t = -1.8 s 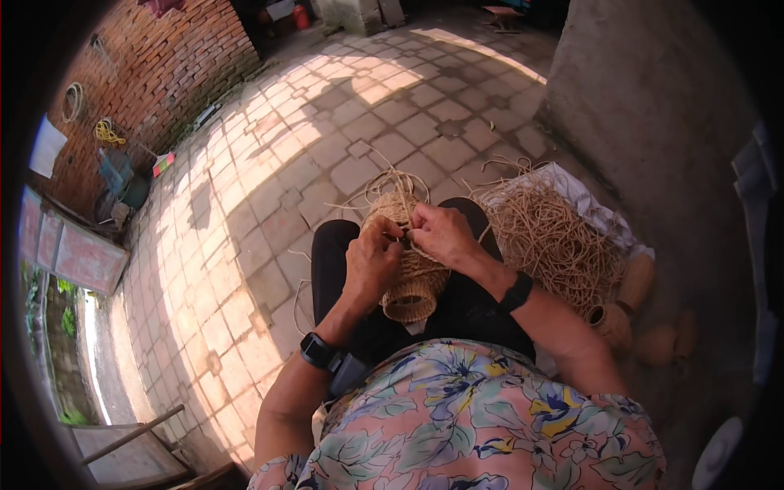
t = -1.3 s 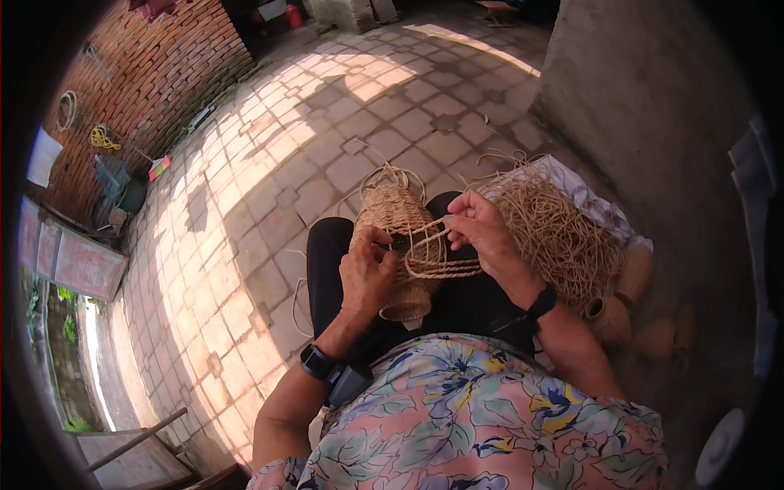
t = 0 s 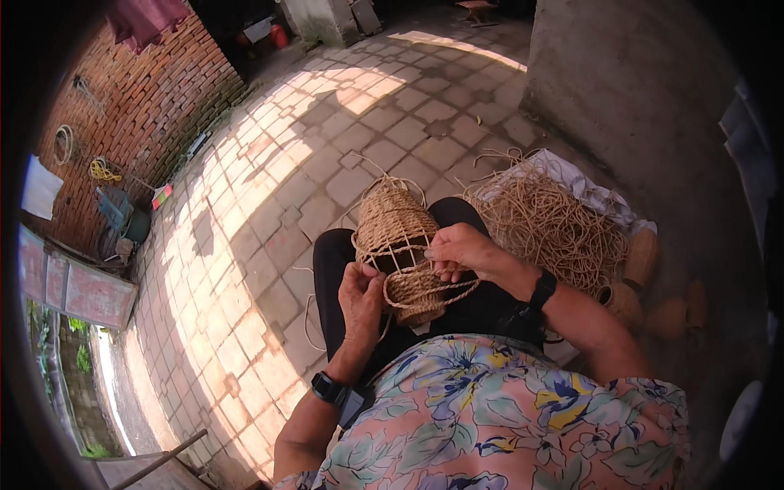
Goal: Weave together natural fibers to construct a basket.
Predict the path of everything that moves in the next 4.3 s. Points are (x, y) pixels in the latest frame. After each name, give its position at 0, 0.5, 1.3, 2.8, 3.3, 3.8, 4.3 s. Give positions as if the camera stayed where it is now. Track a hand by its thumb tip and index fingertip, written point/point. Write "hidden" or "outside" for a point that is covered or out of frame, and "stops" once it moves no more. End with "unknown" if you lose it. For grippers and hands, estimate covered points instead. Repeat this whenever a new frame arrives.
twisted fiber weaving strand: (435, 300) (481, 253) (484, 253) (473, 259) (490, 256) (456, 287) (477, 283)
left hand: (381, 273)/(373, 275) (376, 276)/(366, 276) (372, 279)/(367, 277) (386, 271)/(387, 266) (395, 271)/(401, 273) (392, 271)/(400, 274) (379, 272)/(390, 276)
right hand: (428, 252)/(437, 260) (642, 207)/(640, 212) (608, 219)/(614, 223) (471, 212)/(464, 214) (421, 244)/(424, 230) (442, 253)/(449, 255) (445, 242)/(449, 250)

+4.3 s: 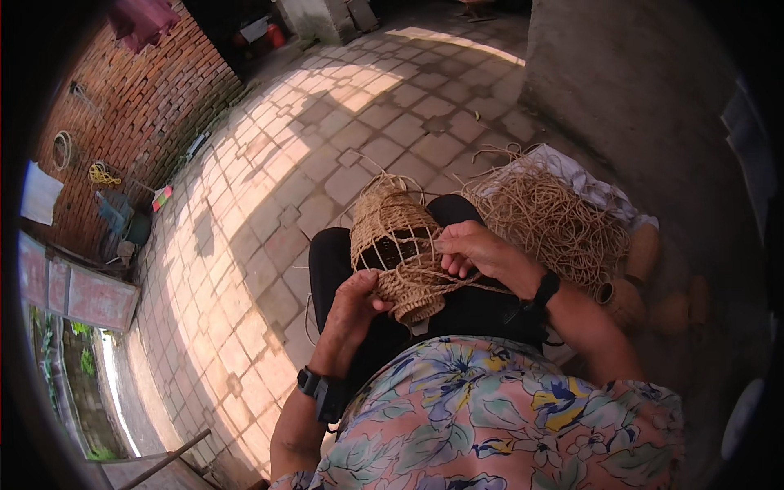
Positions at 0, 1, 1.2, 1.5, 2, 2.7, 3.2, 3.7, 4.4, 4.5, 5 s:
twisted fiber weaving strand: (472, 283) (489, 242) (487, 250) (470, 256) (438, 246) (452, 268) (479, 230) (450, 256) (435, 256) (427, 251) (417, 237)
left hand: (370, 273)/(383, 277) (364, 273)/(377, 277) (362, 278)/(377, 280) (345, 269)/(341, 257) (367, 261)/(376, 256) (404, 258)/(410, 248) (375, 260)/(370, 252) (404, 278)/(402, 259) (390, 258)/(396, 236) (391, 258)/(398, 239) (360, 261)/(356, 252)
right hand: (438, 242)/(443, 250) (583, 230)/(586, 233) (602, 236)/(604, 232) (506, 223)/(508, 215) (459, 228)/(440, 237) (440, 233)/(445, 234) (411, 243)/(416, 225) (468, 240)/(474, 242) (433, 242)/(434, 242) (421, 247)/(425, 242) (420, 238)/(427, 223)

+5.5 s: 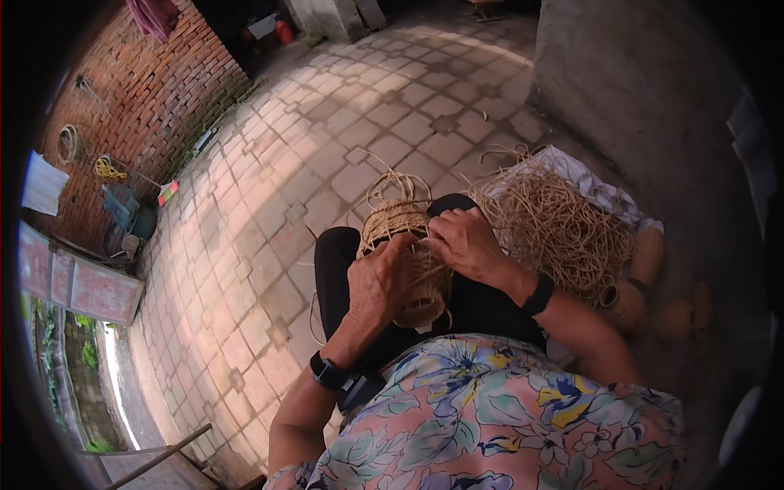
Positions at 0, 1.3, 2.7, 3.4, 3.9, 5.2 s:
twisted fiber weaving strand: (424, 240) (475, 229) (477, 258) (484, 232) (486, 237) (467, 224)
left hand: (404, 252)/(406, 239) (417, 249)/(417, 245) (414, 248)/(416, 235) (370, 252)/(371, 251) (386, 268)/(374, 256) (393, 280)/(393, 271)
right hand: (432, 242)/(438, 237) (541, 229)/(545, 223) (541, 220)/(544, 215) (601, 216)/(603, 214) (434, 279)/(431, 271) (412, 266)/(410, 261)

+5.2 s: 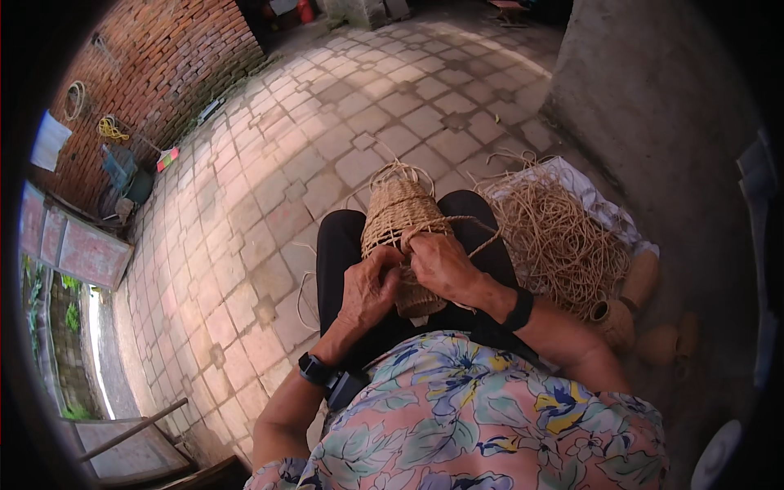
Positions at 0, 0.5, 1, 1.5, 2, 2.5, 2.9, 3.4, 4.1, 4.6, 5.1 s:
twisted fiber weaving strand: (475, 222) (459, 231) (482, 228) (486, 218) (469, 219) (459, 232) (462, 235) (484, 238) (435, 272) (473, 263) (475, 247)
left hand: (395, 270)/(396, 260) (417, 264)/(420, 253) (410, 258)/(409, 247) (391, 252)/(385, 243) (372, 218)/(369, 206) (202, 272)/(196, 276) (324, 243)/(323, 230) (417, 248)/(426, 238) (390, 224)/(393, 212) (380, 235)/(383, 226) (396, 256)/(394, 250)
right hand: (415, 257)/(414, 252) (467, 237)/(473, 235) (430, 240)/(436, 229) (455, 245)/(454, 234) (438, 242)/(447, 239) (506, 233)/(510, 224) (493, 225)/(499, 205) (578, 247)/(581, 246) (469, 306)/(476, 306) (578, 244)/(579, 235) (475, 249)/(458, 253)

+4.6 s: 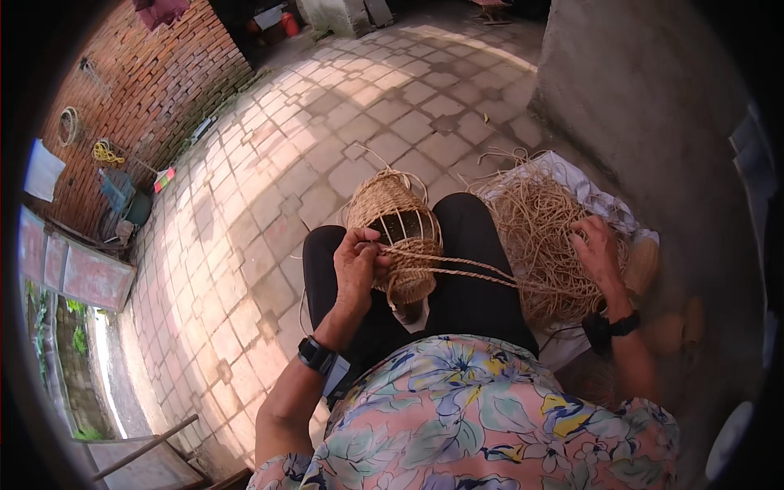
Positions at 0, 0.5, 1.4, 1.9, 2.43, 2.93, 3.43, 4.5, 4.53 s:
partly woven vase-shaped basket: (397, 239) (402, 245) (397, 254) (399, 253) (398, 249) (405, 251) (401, 255) stops
twisted fiber weaving strand: (466, 266) (466, 250) (445, 277) (451, 204) (450, 277) (407, 232) (451, 242) (443, 243) (444, 243)
left hand: (372, 244)/(374, 236) (388, 264)/(386, 258) (398, 265)/(388, 271) (377, 261)/(374, 256) (405, 259)/(409, 248) (380, 255)/(374, 250) (372, 252)/(368, 238) (378, 258)/(377, 253) (378, 259)/(377, 254)
right hand: (572, 239)/(573, 229) (465, 252)/(449, 258) (391, 239)/(388, 246) (435, 239)/(435, 234) (435, 235)/(434, 236) (423, 232)/(424, 219) (474, 228)/(480, 229) (464, 240)/(463, 227) (464, 241)/(461, 228)

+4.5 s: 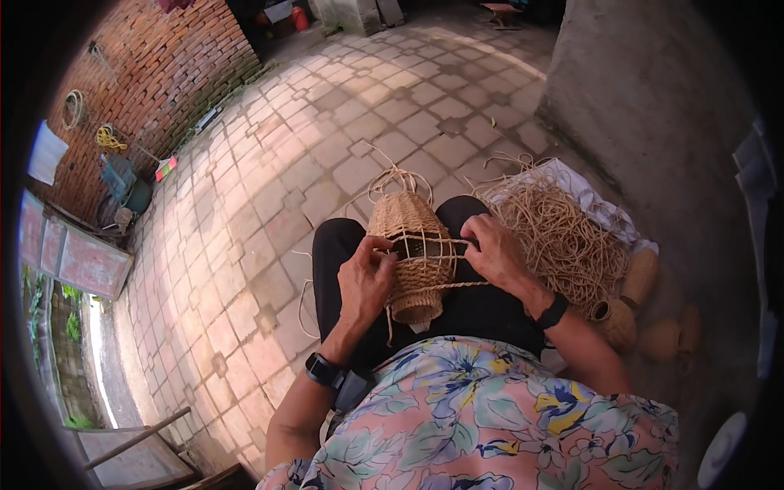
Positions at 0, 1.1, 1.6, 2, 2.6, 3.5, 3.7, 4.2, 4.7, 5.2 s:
twisted fiber weaving strand: (453, 244) (478, 261) (484, 256) (463, 263) (467, 241) (449, 192) (487, 265) (449, 241) (497, 266) (470, 253)
left hand: (387, 257)/(386, 251) (427, 250)/(432, 239) (424, 248)/(430, 236) (412, 245)/(418, 232) (387, 237)/(389, 236) (401, 266)/(391, 272) (401, 264)/(391, 272) (404, 252)/(405, 236) (398, 255)/(396, 239) (395, 259)/(393, 245)
right hand: (473, 242)/(471, 229) (506, 232)/(513, 224) (562, 237)/(565, 234) (461, 237)/(466, 234) (462, 249)/(447, 256) (397, 241)/(400, 236) (402, 252)/(401, 243) (461, 225)/(466, 228) (423, 242)/(428, 227) (503, 241)/(505, 232)

